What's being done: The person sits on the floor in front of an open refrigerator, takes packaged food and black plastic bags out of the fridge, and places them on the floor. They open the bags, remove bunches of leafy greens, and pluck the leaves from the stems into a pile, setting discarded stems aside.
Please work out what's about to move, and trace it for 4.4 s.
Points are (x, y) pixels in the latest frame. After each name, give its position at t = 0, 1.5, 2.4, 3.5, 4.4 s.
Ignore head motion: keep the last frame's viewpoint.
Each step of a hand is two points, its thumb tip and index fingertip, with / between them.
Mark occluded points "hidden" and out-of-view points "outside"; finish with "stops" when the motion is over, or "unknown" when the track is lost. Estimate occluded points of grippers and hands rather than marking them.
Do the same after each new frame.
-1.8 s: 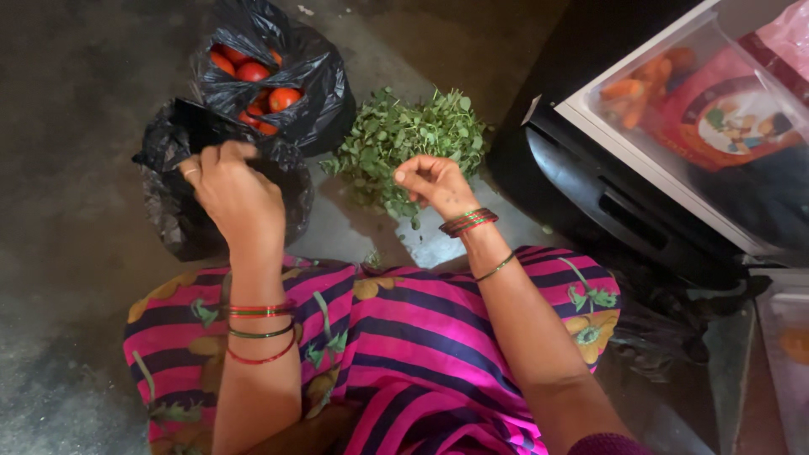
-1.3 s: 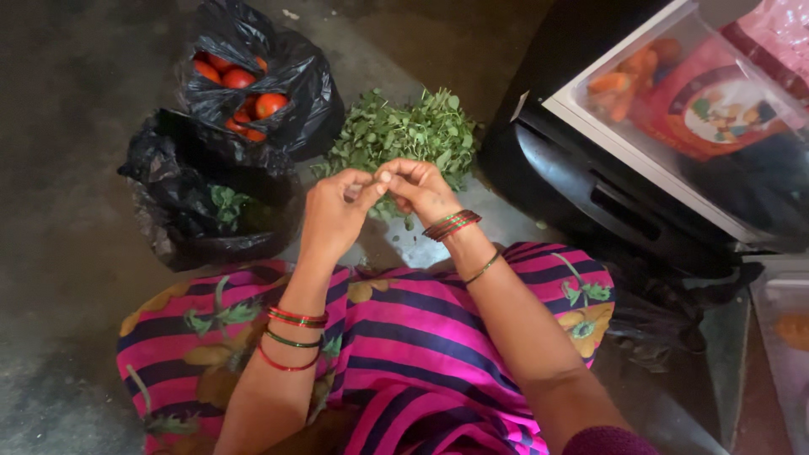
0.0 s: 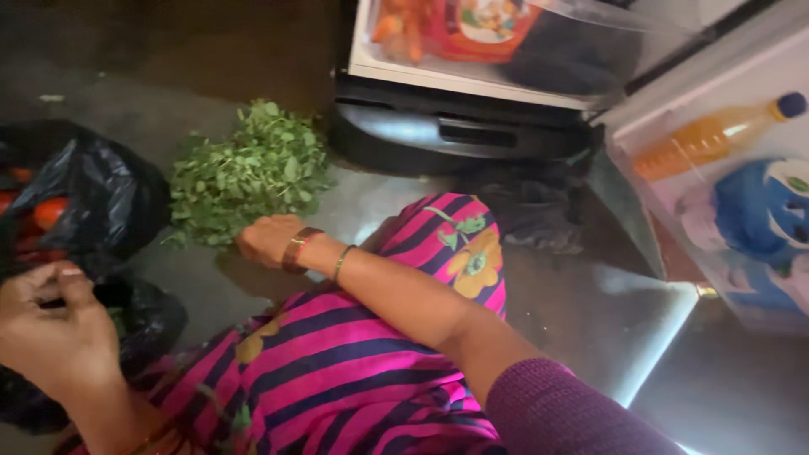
crumpled black plastic bag: (531, 209) (525, 213) (521, 212) (522, 216) (515, 229)
left hand: (73, 281)/(73, 281) (149, 267)/(137, 257) (151, 266)/(140, 255) (170, 247)/(160, 233) (186, 237)/(167, 218)
right hand: (259, 258)/(251, 252) (502, 229)/(510, 214) (509, 197)/(505, 197) (505, 190)/(504, 186) (534, 192)/(528, 185)

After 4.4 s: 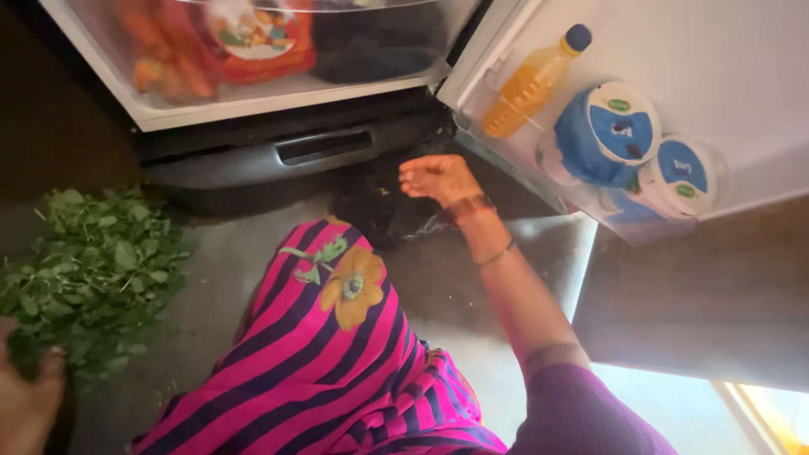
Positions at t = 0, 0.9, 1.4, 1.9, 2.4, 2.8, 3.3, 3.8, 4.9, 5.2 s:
small sprig of green leaves: hidden hidden hidden hidden (52, 321) (56, 330) (59, 330) (68, 340) outside outside
left hand: (56, 341)/(21, 328) outside (27, 343)/(32, 338) (101, 331)/(102, 321) (23, 336)/(27, 337) outside/(15, 316) (15, 331)/(40, 312) outside/(46, 327) (25, 371)/(38, 370) (88, 369)/(94, 365)
right hand: (413, 179)/(406, 173) outside (110, 304)/(112, 302) (139, 298)/(139, 297) (65, 293)/(75, 292) (34, 316)/(36, 317) (7, 312)/outside (8, 347)/outside (141, 271)/(149, 264) (169, 295)/(166, 271)

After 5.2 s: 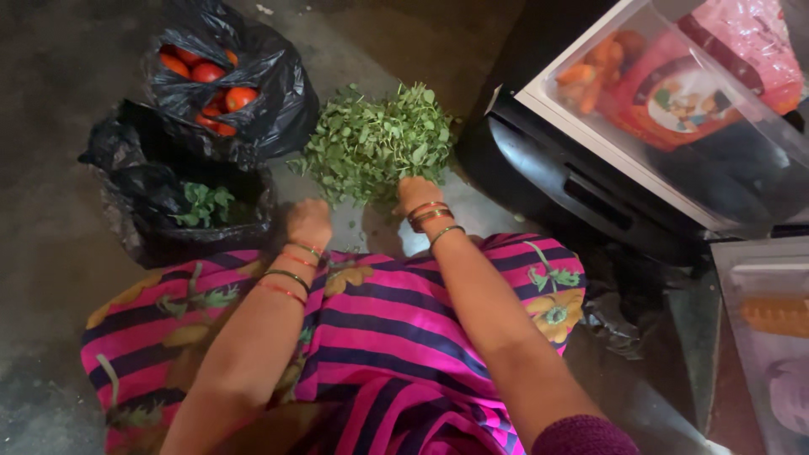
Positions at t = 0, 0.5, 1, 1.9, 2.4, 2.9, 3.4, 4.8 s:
small handful of green leaves: hidden (336, 193) (350, 200) (327, 174) (324, 175) (323, 178) (333, 181) (340, 195)
left hand: (319, 214)/(320, 215) (331, 197)/(334, 192) (359, 184)/(363, 186) (324, 162)/(330, 159) (317, 162)/(328, 157) (321, 167)/(327, 162) (330, 168)/(339, 165) (347, 181)/(346, 187)
right hand: (398, 212)/(408, 196) (383, 189)/(386, 184) (369, 187)/(371, 180) (386, 211)/(389, 207) (367, 205)/(376, 201) (368, 202)/(372, 202) (377, 175)/(379, 161) (350, 188)/(357, 183)

